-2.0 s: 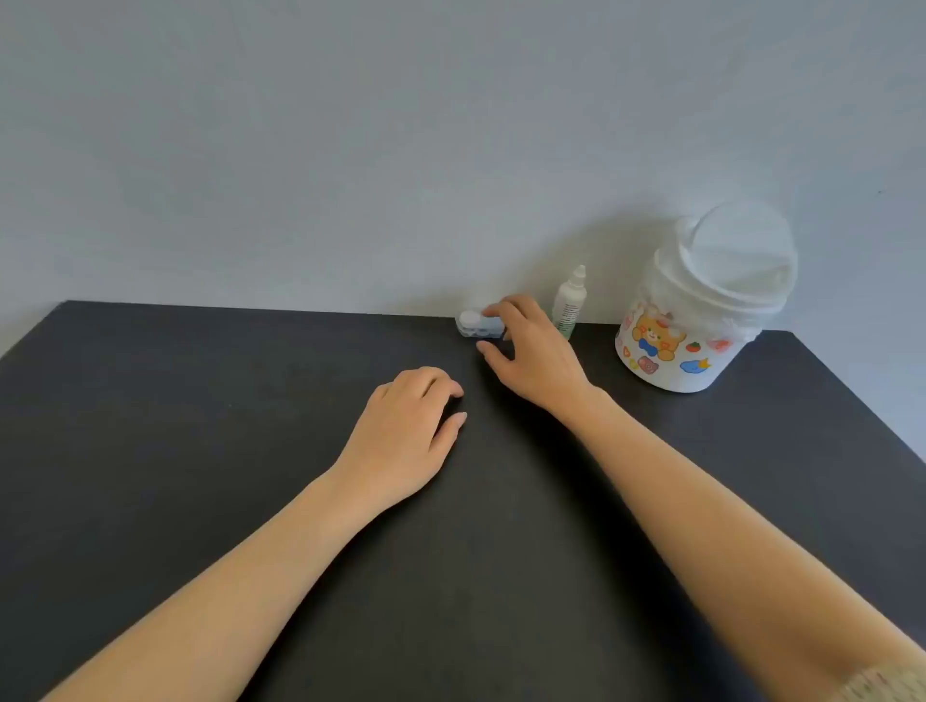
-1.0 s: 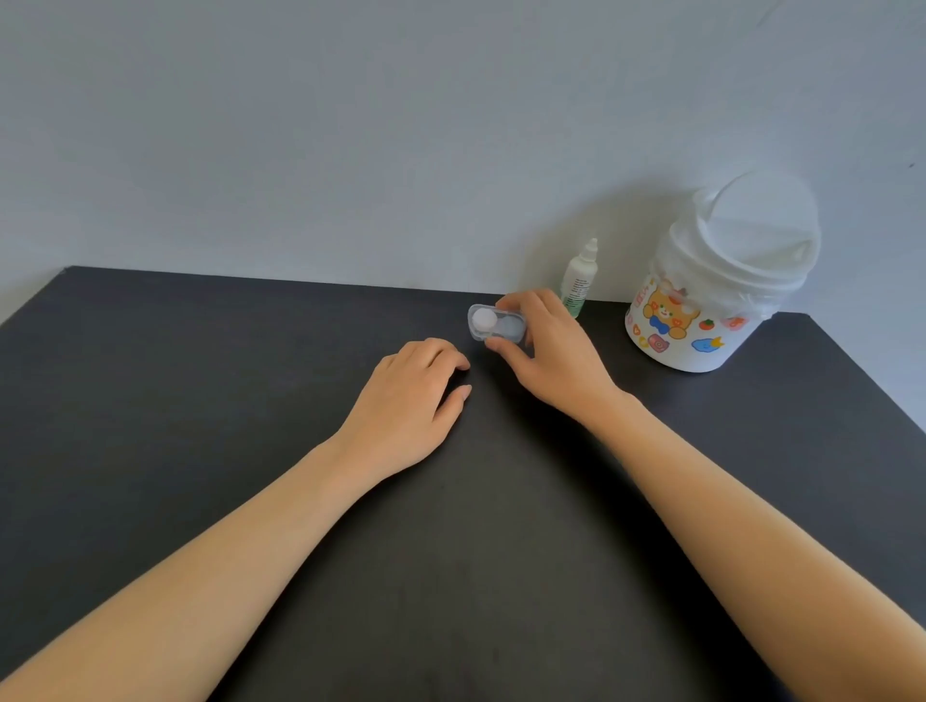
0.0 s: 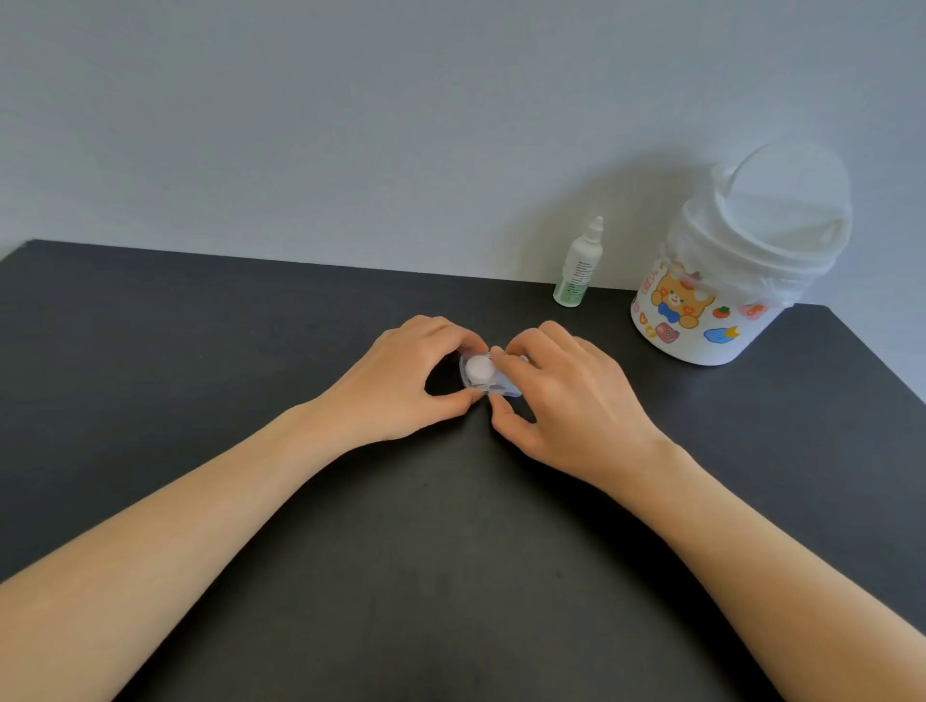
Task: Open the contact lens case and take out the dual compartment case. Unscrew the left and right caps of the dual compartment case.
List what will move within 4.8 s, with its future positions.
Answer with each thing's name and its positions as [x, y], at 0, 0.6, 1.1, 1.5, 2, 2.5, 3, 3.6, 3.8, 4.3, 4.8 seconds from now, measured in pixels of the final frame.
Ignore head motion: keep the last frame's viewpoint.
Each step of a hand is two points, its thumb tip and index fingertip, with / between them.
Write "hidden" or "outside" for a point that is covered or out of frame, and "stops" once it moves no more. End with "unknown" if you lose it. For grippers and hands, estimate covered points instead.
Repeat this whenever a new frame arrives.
clear hinged plastic case: [489, 373] [485, 375] [492, 371] [498, 364] [496, 362] [492, 349] [495, 324] [496, 320] [494, 308] stops
white dual compartment lens case: [492, 373] [488, 375] [491, 375] [496, 374] [494, 373] [518, 349] [490, 400] [488, 399] [487, 401] [487, 401] [495, 413]
light blue round cap: hidden hidden hidden [512, 376] [511, 373] [527, 356] [506, 403] [503, 401] [502, 401] [502, 401] [512, 410]
white round cap: [479, 368] [478, 369] [477, 370] [480, 368] [479, 369] [505, 339] [474, 398] [472, 397] [472, 397] [471, 394] [477, 408]
left hand: [480, 389]/[488, 351] [482, 390]/[485, 353] [480, 391]/[482, 320] [478, 391]/[476, 318] [475, 388]/[477, 313] [478, 372]/[474, 299] [480, 338]/[479, 289] [486, 332]/[483, 291] [476, 327]/[471, 287] [496, 410]/[491, 369] [490, 424]/[494, 402]
right hand: [496, 392]/[496, 356] [488, 383]/[489, 372] [502, 346]/[508, 322] [531, 317]/[528, 310] [506, 374]/[512, 361] [530, 354]/[536, 349] [503, 390]/[505, 385] [505, 385]/[502, 384] [507, 383]/[502, 384] [510, 383]/[500, 384] [493, 435]/[507, 402]

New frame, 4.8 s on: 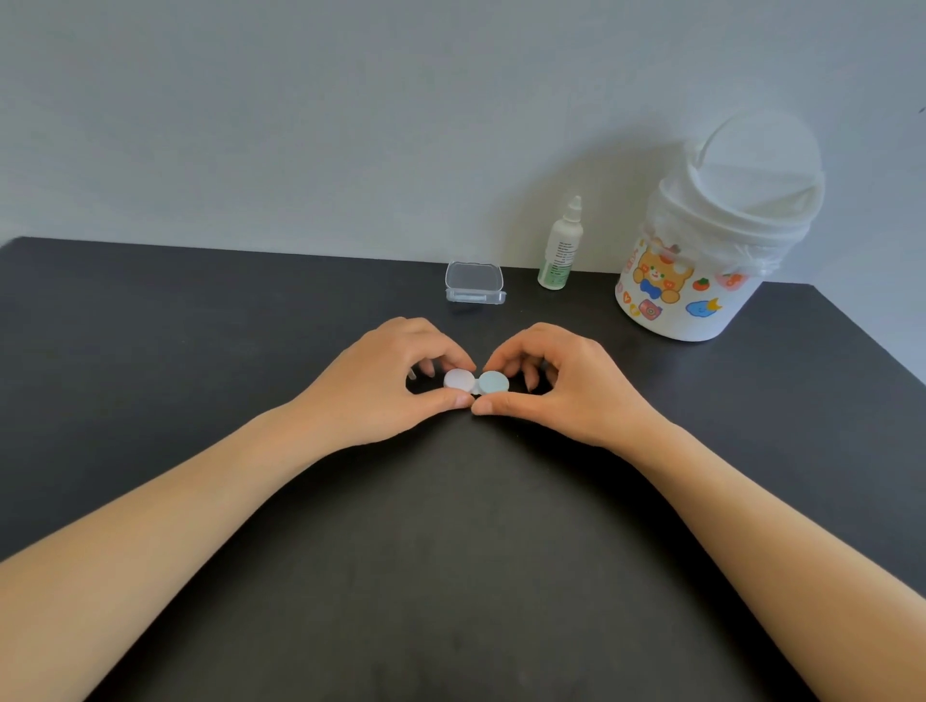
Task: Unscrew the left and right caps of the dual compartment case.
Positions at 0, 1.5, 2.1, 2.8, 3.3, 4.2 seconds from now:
right hand: [474, 406]/[489, 375] [479, 404]/[500, 379] [496, 404]/[494, 376] [496, 403]/[490, 371] [482, 405]/[500, 377] [480, 406]/[497, 379]

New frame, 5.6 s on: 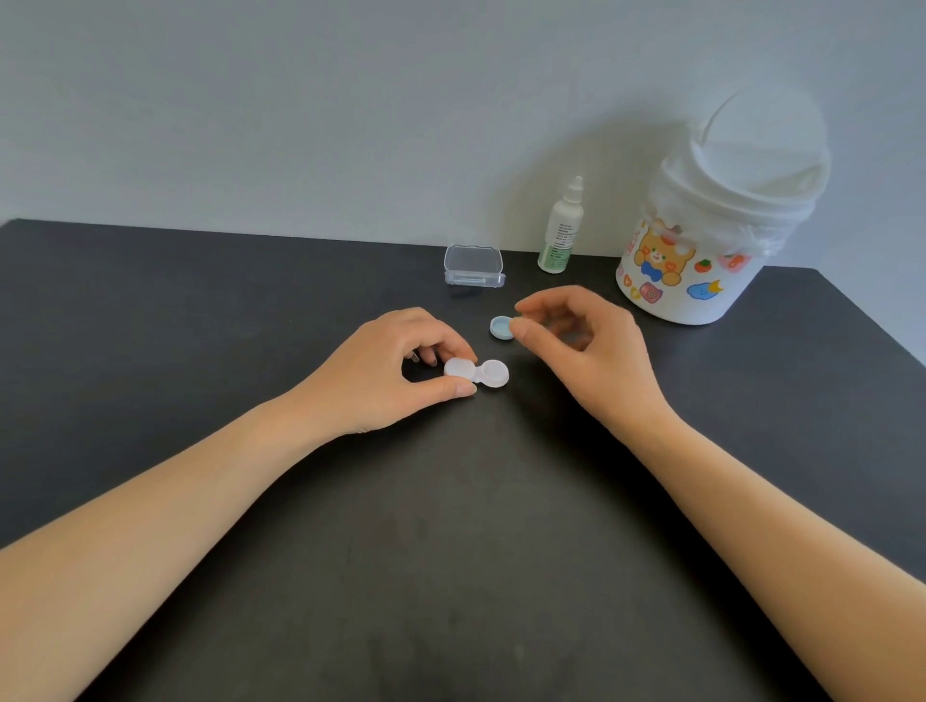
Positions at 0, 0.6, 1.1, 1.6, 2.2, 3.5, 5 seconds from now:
white round cap: [460, 369] [462, 369] [463, 368] [467, 369] [467, 368] [464, 369] [457, 316]
left hand: [474, 386]/[478, 367] [474, 388]/[482, 359] [470, 381]/[486, 364] [467, 377]/[482, 362] [468, 383]/[484, 339] [479, 394]/[483, 332] [472, 331]/[464, 307]
right hand: [515, 320]/[521, 308] [495, 386]/[488, 369] [496, 383]/[487, 370] [495, 384]/[493, 368] [494, 386]/[493, 369] stops

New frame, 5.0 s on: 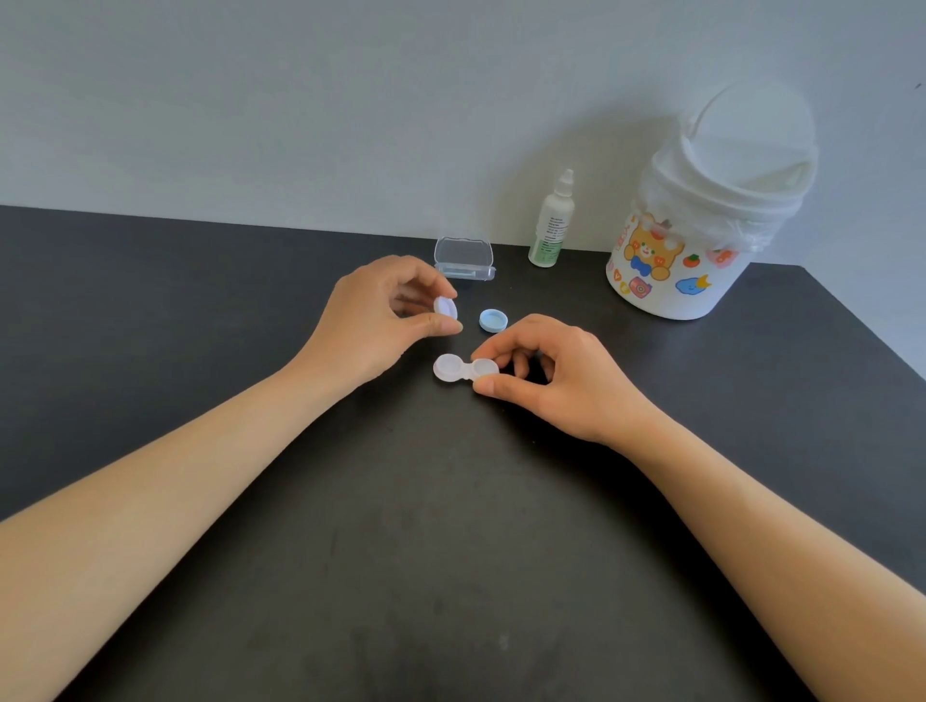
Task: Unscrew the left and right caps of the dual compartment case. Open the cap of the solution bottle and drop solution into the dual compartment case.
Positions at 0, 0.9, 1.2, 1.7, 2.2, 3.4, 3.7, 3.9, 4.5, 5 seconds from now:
white and green solution bottle: [551, 226] [551, 226] [551, 226] [551, 226] [554, 223] [541, 296] [508, 333] [501, 344] [496, 348] [508, 340]
small white pointed bottle cap: [566, 180] [566, 180] [566, 180] [566, 180] [567, 181] [542, 221] [509, 241] [501, 250] [489, 257] [507, 250]
left hand: [460, 323]/[453, 299] [455, 328]/[449, 314] [457, 324]/[449, 307] [440, 303]/[433, 289] [432, 294]/[432, 287] [446, 271]/[454, 261] [482, 248]/[519, 230] [489, 249]/[534, 249] [514, 280]/[495, 260] [454, 241]/[473, 220]
right hand: [478, 382]/[477, 366] [480, 385]/[480, 363] [480, 372]/[481, 353] [541, 251]/[563, 233] [528, 229]/[565, 220] [528, 290]/[534, 261] [505, 323]/[481, 295] [499, 330]/[474, 309] [483, 349]/[473, 312] [493, 336]/[490, 296]

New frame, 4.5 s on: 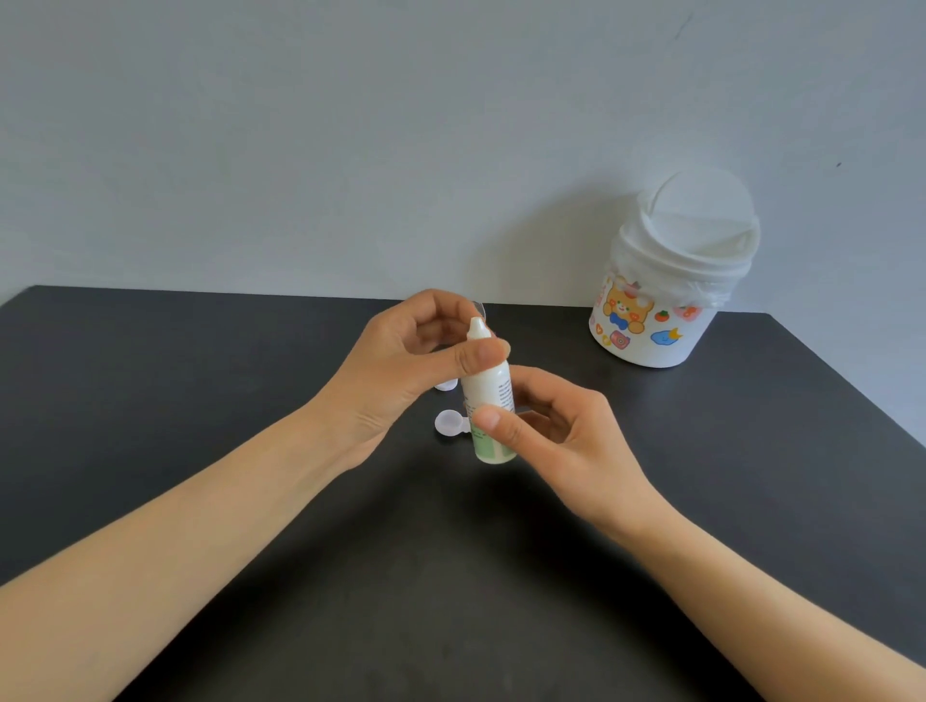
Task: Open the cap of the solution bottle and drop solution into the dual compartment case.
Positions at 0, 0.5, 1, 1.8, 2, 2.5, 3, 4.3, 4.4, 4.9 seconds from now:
white and green solution bottle: [489, 404] [499, 397] [495, 401] [491, 407] [505, 395] [523, 385] [528, 383] [550, 364] [552, 365] [543, 367]
small white pointed bottle cap: [479, 330] [493, 327] [488, 332] [455, 309] [427, 317] [402, 372] stops
left hand: [502, 346]/[486, 328] [450, 313]/[465, 293] [476, 337]/[487, 303] [459, 322]/[469, 302] [438, 328]/[439, 313] [407, 376]/[410, 365] [401, 375]/[410, 350] [461, 431]/[457, 420] stops
right hand: [478, 405]/[469, 372] [486, 393]/[482, 360] [481, 396]/[477, 362] [474, 409]/[474, 374] [488, 396]/[488, 362] [508, 375]/[515, 353] [513, 372]/[519, 353] [552, 365]/[540, 357] [557, 356]/[539, 354] [539, 357]/[527, 368]

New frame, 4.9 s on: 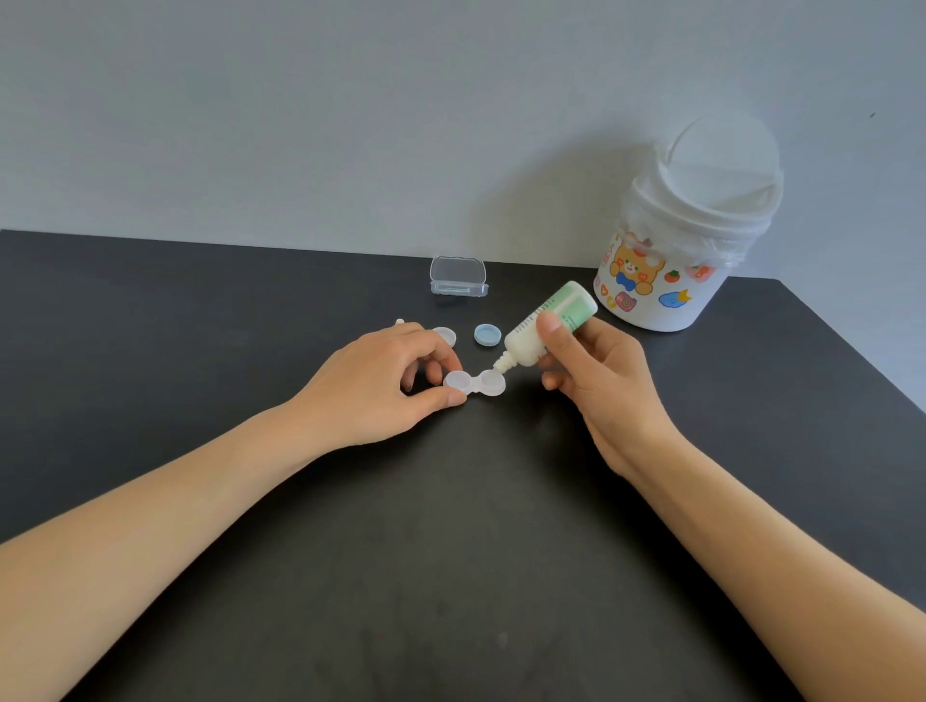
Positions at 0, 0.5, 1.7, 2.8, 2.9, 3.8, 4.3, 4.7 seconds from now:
white and green solution bottle: [548, 324] [537, 325] [547, 322] [520, 320] [515, 320] [510, 319] [514, 317] [528, 323]
right hand: [544, 314]/[530, 327] [526, 322]/[531, 319] [544, 313]/[537, 328] [512, 313]/[509, 316] [505, 318]/[506, 316] [497, 319]/[507, 308] [505, 315]/[510, 308] [525, 315]/[514, 325]

